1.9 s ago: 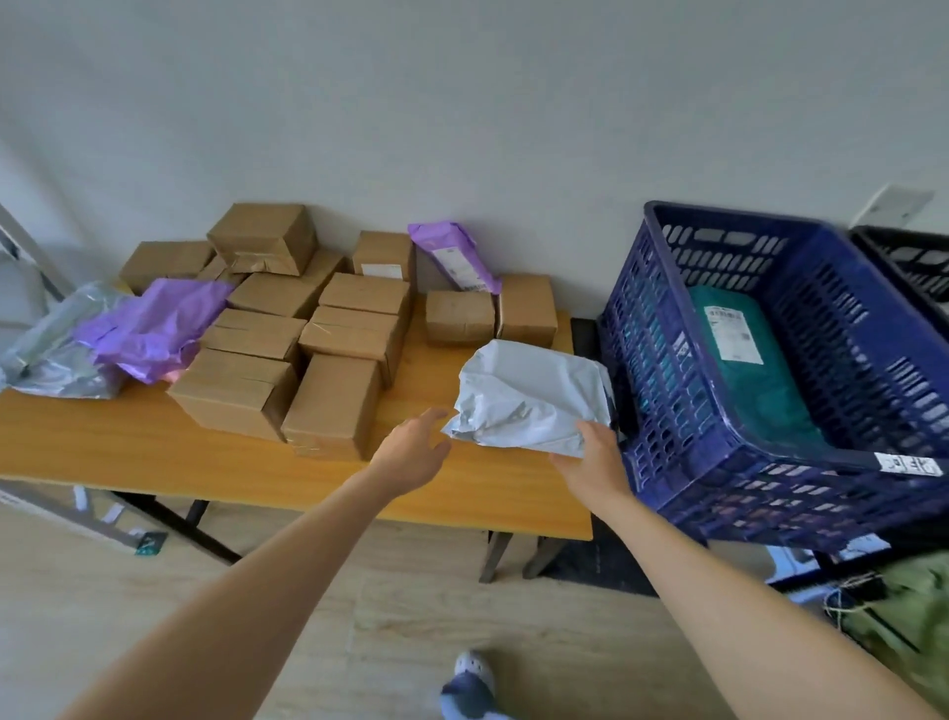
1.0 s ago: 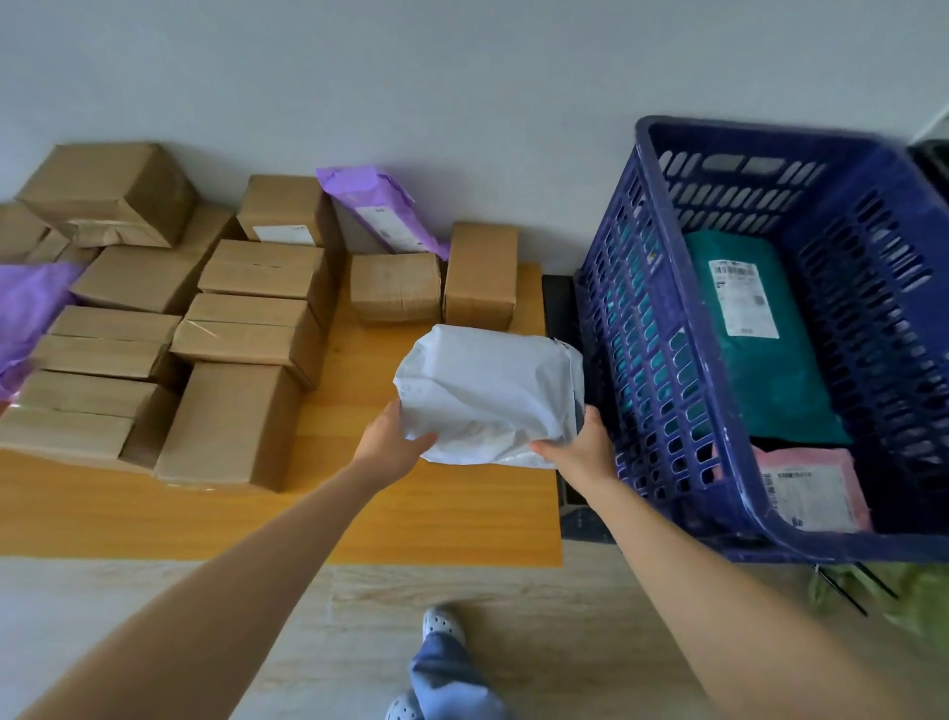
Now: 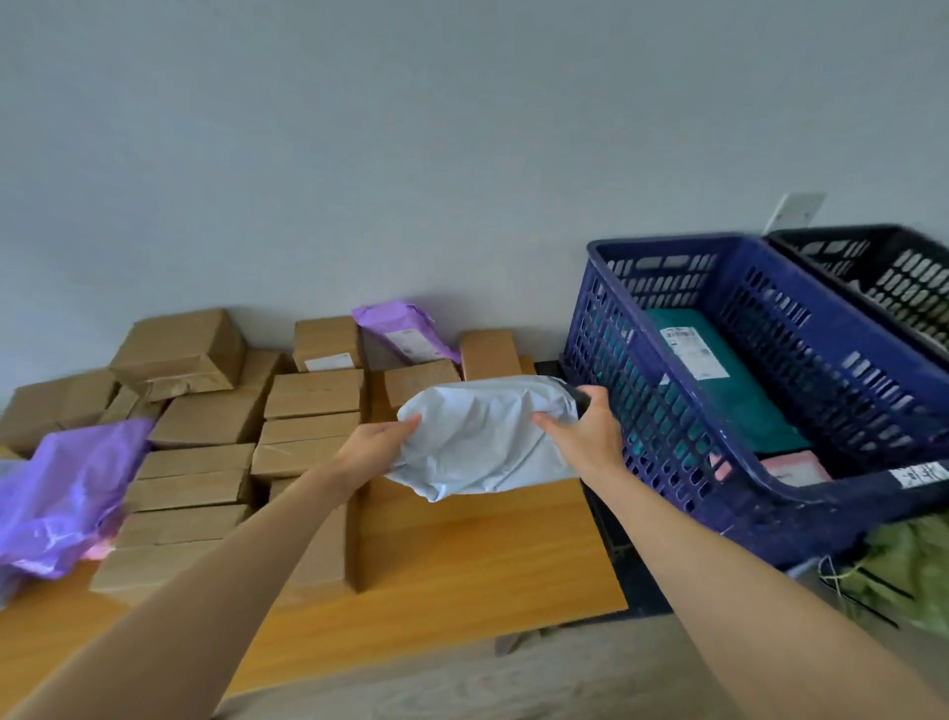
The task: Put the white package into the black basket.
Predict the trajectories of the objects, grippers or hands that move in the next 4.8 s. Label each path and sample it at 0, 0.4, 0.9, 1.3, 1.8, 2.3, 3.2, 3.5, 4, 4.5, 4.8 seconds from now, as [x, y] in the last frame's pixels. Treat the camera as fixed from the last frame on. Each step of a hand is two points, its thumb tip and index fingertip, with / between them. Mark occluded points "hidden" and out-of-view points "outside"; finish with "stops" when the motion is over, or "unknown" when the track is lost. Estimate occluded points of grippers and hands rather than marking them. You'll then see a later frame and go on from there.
white plastic mailer package: [486, 436] [409, 436] [390, 418] [370, 379] [357, 356] [346, 354] [308, 290] [340, 303] [298, 305] [408, 290] [593, 324]
left hand: [421, 409]/[424, 431] [301, 363]/[346, 379] [321, 433]/[326, 343] [309, 343]/[306, 335] [270, 352]/[287, 359] [264, 368]/[255, 346] [260, 344]/[279, 339] [245, 328]/[166, 270] [230, 310]/[254, 285] [337, 294]/[360, 269] [535, 313]/[531, 292]
right hand: [532, 413]/[574, 390] [488, 391]/[522, 369] [454, 377]/[473, 381] [463, 310]/[476, 338] [416, 314]/[428, 290] [408, 304]/[420, 287] [321, 301]/[378, 289] [339, 309]/[398, 295] [324, 318]/[363, 284] [445, 324]/[485, 287] [630, 368]/[649, 332]

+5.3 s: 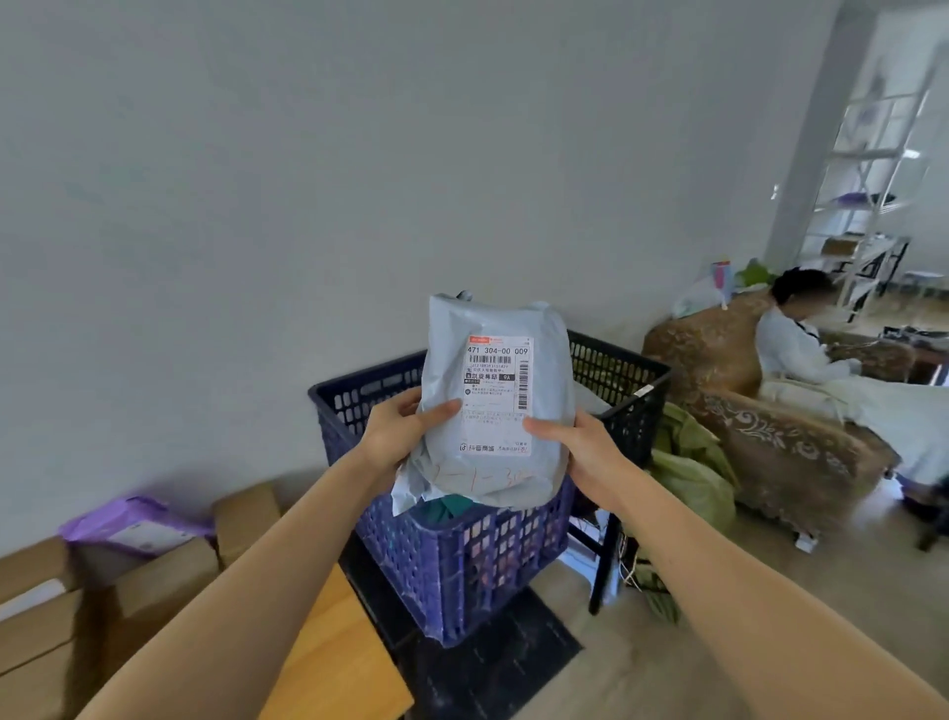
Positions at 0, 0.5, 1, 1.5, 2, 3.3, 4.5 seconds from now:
white plastic mailer package: [492, 402] [648, 359] [648, 307] [619, 305] [606, 315] [613, 375] [614, 397]
left hand: [460, 406]/[449, 394] [608, 366]/[571, 347] [629, 291]/[582, 265] [588, 278]/[560, 281] [558, 307]/[547, 315] [585, 389]/[576, 403] [591, 438]/[599, 420]
right hand: [520, 427]/[524, 399] [639, 405]/[647, 368] [648, 353]/[645, 326] [624, 344]/[622, 321] [611, 332]/[603, 316] [592, 374]/[577, 374] [634, 413]/[602, 420]

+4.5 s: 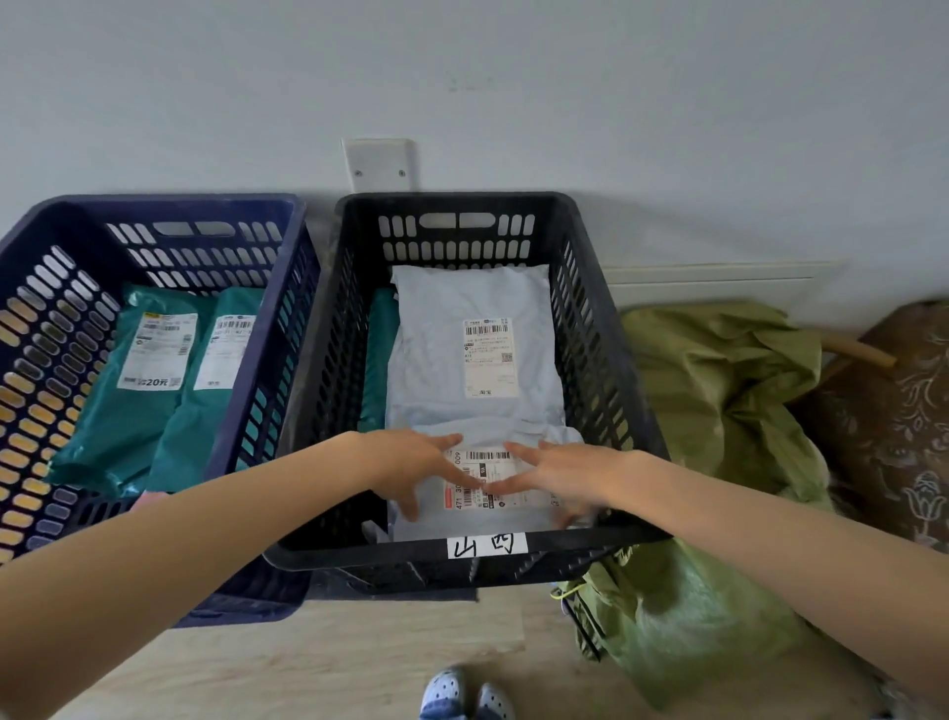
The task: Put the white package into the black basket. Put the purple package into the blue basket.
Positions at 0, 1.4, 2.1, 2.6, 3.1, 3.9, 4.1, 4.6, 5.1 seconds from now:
white plastic mailer package: [489, 478] [423, 487] hidden hidden hidden hidden hidden hidden hidden
left hand: [411, 511]/[481, 478] [9, 374]/[9, 311] outside outside outside outside outside outside outside
right hand: [566, 506]/[482, 483] [173, 373]/[148, 341] outside outside outside outside outside outside outside

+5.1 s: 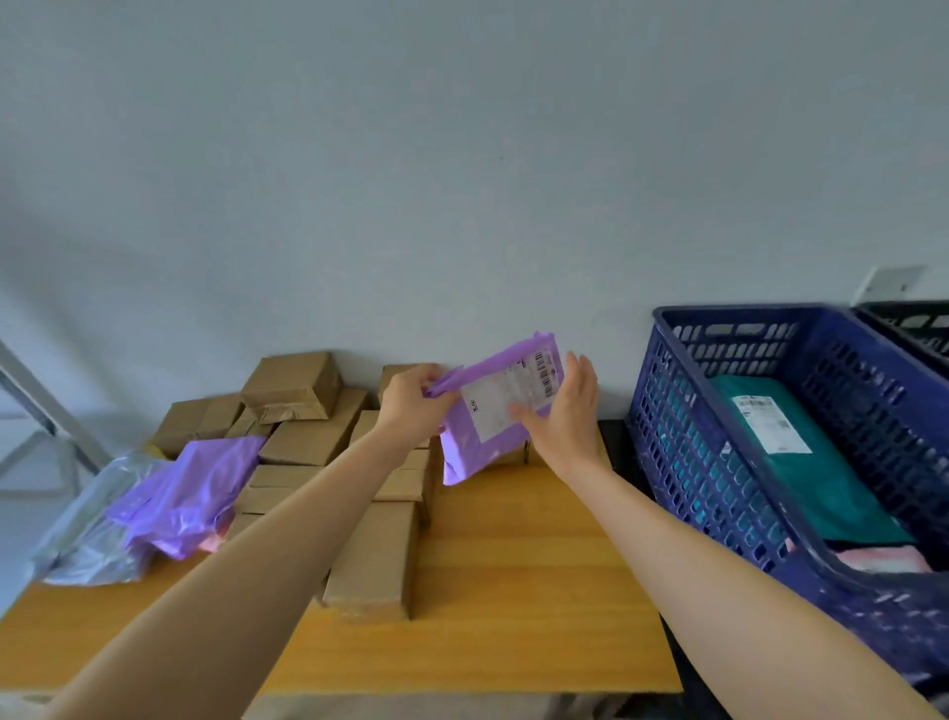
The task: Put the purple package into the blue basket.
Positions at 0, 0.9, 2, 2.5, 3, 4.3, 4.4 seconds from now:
small purple mailer package: [498, 404] [403, 433] [523, 531] [926, 614] outside outside outside
left hand: [456, 389]/[456, 382] [351, 480]/[355, 436] [475, 565]/[488, 518] [858, 656]/[830, 582] outside [862, 469]/[840, 454] [855, 480]/[835, 464]
right hand: [508, 402]/[569, 352] [428, 480]/[470, 397] [561, 610]/[614, 559] outside outside outside outside

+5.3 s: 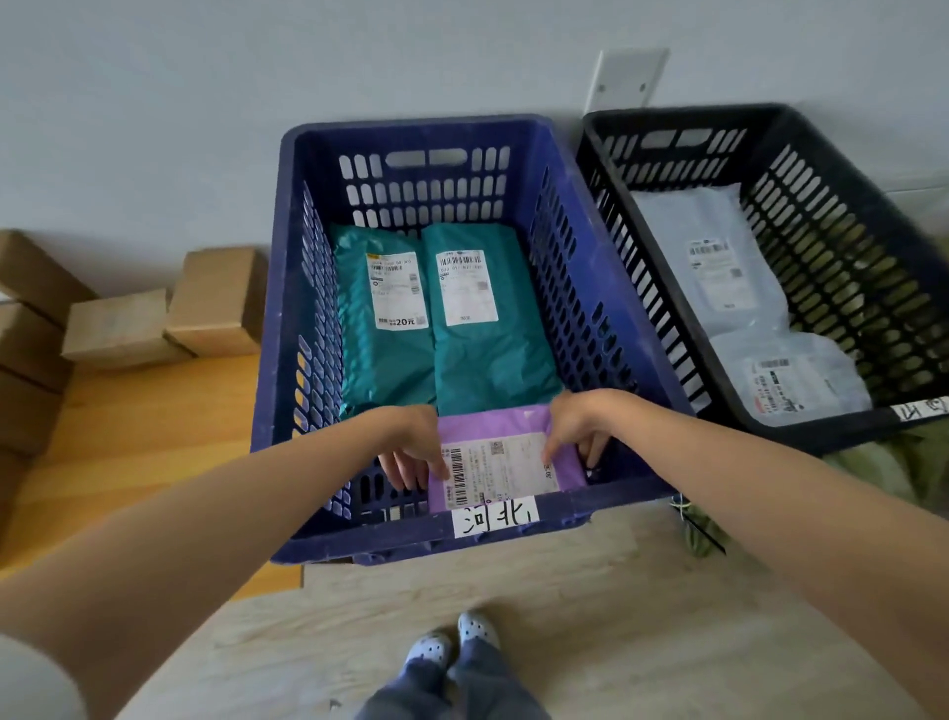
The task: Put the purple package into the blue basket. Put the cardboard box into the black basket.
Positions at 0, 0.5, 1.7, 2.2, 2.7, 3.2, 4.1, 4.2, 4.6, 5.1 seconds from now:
small purple mailer package: [501, 460] [504, 464] [466, 436] stops
left hand: [444, 477]/[431, 470] [453, 481]/[433, 474] outside outside outside outside outside outside outside outside
right hand: [548, 466]/[557, 424] [556, 459]/[563, 396] [106, 253]/[116, 213] outside outside outside outside outside outside outside

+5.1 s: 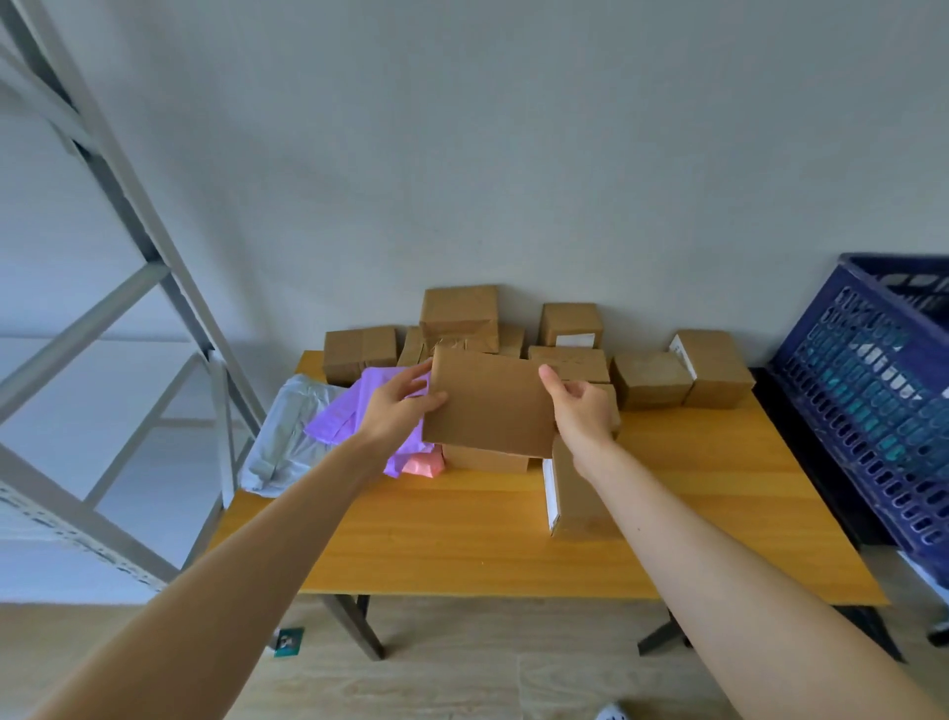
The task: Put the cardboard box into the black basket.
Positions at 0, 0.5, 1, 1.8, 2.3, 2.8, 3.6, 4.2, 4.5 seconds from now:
brown cardboard box with shipping label: [491, 401] [482, 368] [492, 331] [492, 307] [508, 308] [655, 310] outside outside outside
left hand: [442, 397]/[434, 365] [423, 317]/[444, 334] [472, 296]/[428, 279] [476, 323]/[456, 287] [490, 324]/[471, 288] [630, 331]/[607, 286] outside outside outside
right hand: [546, 366]/[546, 391] [543, 341]/[543, 354] [500, 356]/[540, 317] [492, 340]/[530, 278] [506, 349]/[546, 280] [638, 357]/[691, 289] outside outside outside

